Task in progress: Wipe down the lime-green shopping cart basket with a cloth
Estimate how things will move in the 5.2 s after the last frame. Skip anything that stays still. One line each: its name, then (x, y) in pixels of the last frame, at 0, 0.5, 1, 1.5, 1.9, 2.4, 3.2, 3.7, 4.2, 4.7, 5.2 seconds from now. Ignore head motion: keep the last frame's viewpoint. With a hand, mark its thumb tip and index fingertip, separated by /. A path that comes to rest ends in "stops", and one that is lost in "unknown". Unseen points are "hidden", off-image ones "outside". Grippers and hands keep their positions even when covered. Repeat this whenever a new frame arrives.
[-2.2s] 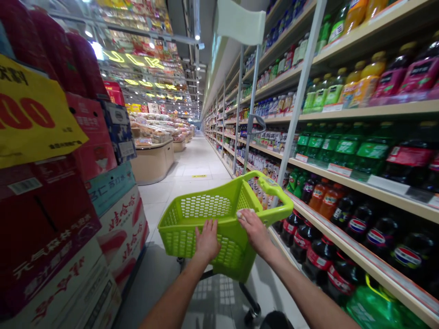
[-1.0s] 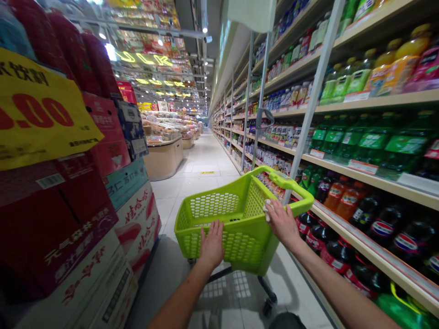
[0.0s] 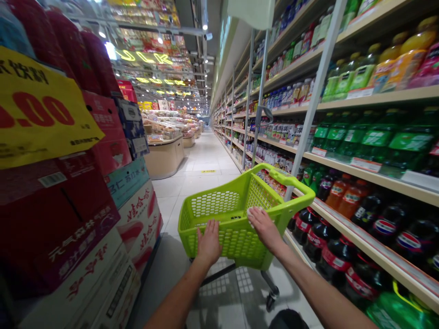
small crumpled white cloth: (252, 217) (267, 209) (251, 217) (217, 230) (217, 227) (201, 223) (253, 208) (276, 225) (280, 220) (263, 214) (237, 234)
left hand: (217, 246)/(218, 221) (210, 247)/(213, 222) (196, 250)/(197, 225) (188, 255)/(188, 229) (182, 259)/(179, 233) (181, 259)/(182, 232) (205, 245)/(211, 221) (215, 238)/(217, 216) (214, 246)/(219, 221) (212, 250)/(218, 223) (194, 254)/(200, 228)
right hand: (259, 221)/(250, 215) (269, 213)/(261, 206) (255, 215)/(251, 208) (221, 229)/(215, 222) (220, 227)/(213, 220) (205, 229)/(200, 224) (260, 210)/(252, 206) (283, 229)/(273, 219) (283, 226)/(276, 214) (266, 226)/(259, 215) (240, 240)/(232, 232)

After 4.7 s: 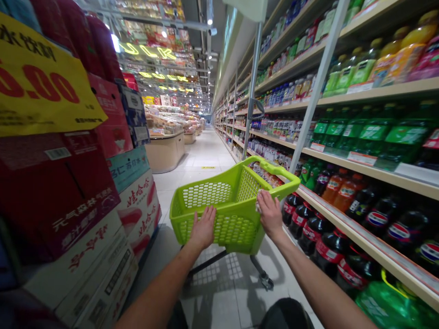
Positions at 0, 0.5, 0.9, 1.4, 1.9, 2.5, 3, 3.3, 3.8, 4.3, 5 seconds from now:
small crumpled white cloth: (260, 203) (234, 221) (215, 220) (187, 240) (207, 223) (227, 227) (248, 216) (254, 222) (274, 204) (291, 184) (270, 196)
left hand: (209, 235)/(215, 210) (191, 238)/(198, 214) (178, 241)/(184, 218) (164, 250)/(167, 224) (184, 239)/(188, 217) (208, 230)/(213, 210) (220, 228)/(224, 208) (227, 226)/(231, 207) (234, 226)/(237, 206) (231, 230)/(236, 208) (232, 230)/(236, 208)
right hand: (262, 214)/(256, 203) (237, 227)/(229, 219) (215, 228)/(209, 221) (184, 244)/(179, 240) (208, 233)/(201, 226) (227, 231)/(221, 225) (249, 222)/(242, 214) (256, 221)/(248, 215) (278, 210)/(270, 199) (295, 191)/(287, 180) (264, 201)/(263, 190)

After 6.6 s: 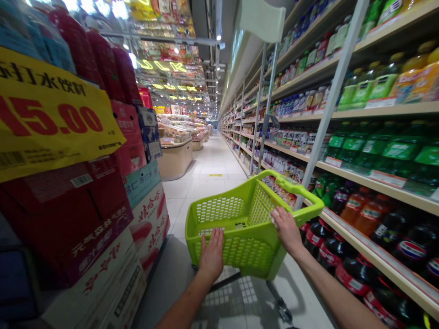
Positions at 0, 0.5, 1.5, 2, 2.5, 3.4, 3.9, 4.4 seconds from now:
lime-green shopping cart: (248, 226) (250, 225) (253, 223) stops
small crumpled white cloth: (275, 218) (259, 221) (216, 237) (223, 239) (206, 246) (218, 242) (215, 241) (209, 244)
left hand: (218, 256)/(222, 230) (220, 255)/(222, 229) (211, 236)/(220, 227) (218, 244)/(222, 229) (202, 244)/(211, 233) (216, 245)/(221, 236) (213, 244)/(218, 235) (205, 243)/(212, 234)
right hand: (271, 222)/(265, 215) (260, 226)/(252, 217) (256, 232)/(251, 218) (251, 236)/(246, 227) (251, 238)/(246, 229) (253, 244)/(247, 230) stops

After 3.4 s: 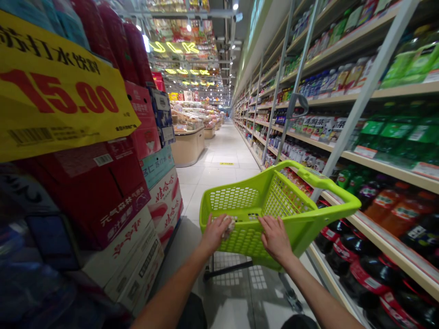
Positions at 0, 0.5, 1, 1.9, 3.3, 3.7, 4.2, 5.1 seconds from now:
lime-green shopping cart: (269, 215) (269, 214) (267, 214) (258, 210) (249, 206) stops
small crumpled white cloth: (228, 227) (226, 225) (219, 228) (246, 241) (236, 228) (228, 222) (245, 229) (245, 230)
left hand: (226, 229)/(232, 221) (224, 227)/(229, 220) (216, 226)/(222, 218) (244, 243)/(250, 235) (235, 233)/(242, 225) (231, 228)/(235, 220) (242, 235)/(248, 226) (244, 236)/(247, 223)
right hand: (264, 232)/(258, 218) (264, 232)/(257, 217) (263, 234)/(256, 216) (272, 240)/(262, 224) (265, 248)/(259, 231) (268, 248)/(261, 231) (270, 250)/(263, 231) (276, 247)/(267, 229)

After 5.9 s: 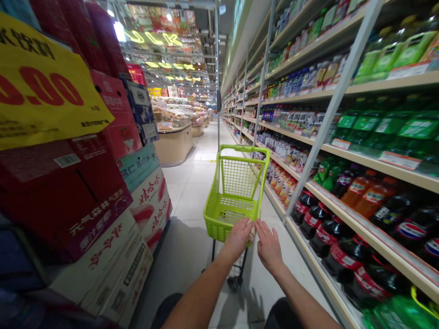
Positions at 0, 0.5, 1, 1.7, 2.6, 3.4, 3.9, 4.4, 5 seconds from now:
lime-green shopping cart: (235, 197) (237, 197) (238, 198) (239, 198) (238, 216) (238, 210) (241, 215) stops
small crumpled white cloth: (250, 232) (243, 228) (235, 224) (220, 221) (224, 261) (243, 240) (258, 262) (249, 263) (227, 238)
right hand: (264, 240)/(254, 224) (263, 239)/(254, 223) (265, 241)/(256, 224) (268, 241)/(258, 224) (220, 267)/(222, 246) (245, 258)/(236, 252) (263, 263)/(251, 256) (255, 264)/(243, 256) (232, 245)/(223, 234)

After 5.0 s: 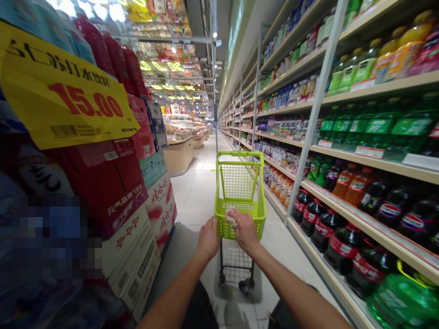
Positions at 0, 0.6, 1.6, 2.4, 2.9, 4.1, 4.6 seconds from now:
small crumpled white cloth: (231, 218) (236, 213) (237, 216) (257, 216) (265, 214) (272, 224) (275, 209)
left hand: (217, 234)/(219, 218) (239, 212)/(241, 210) (234, 230)/(233, 215) (231, 225)/(235, 214) (230, 228)/(233, 213) (249, 218)/(254, 206) (235, 210)/(240, 195)
right hand: (236, 223)/(228, 215) (238, 218)/(235, 211) (240, 222)/(232, 212) (262, 219)/(254, 212) (265, 220)/(258, 211) (277, 231)/(269, 219) (277, 215)/(271, 205)

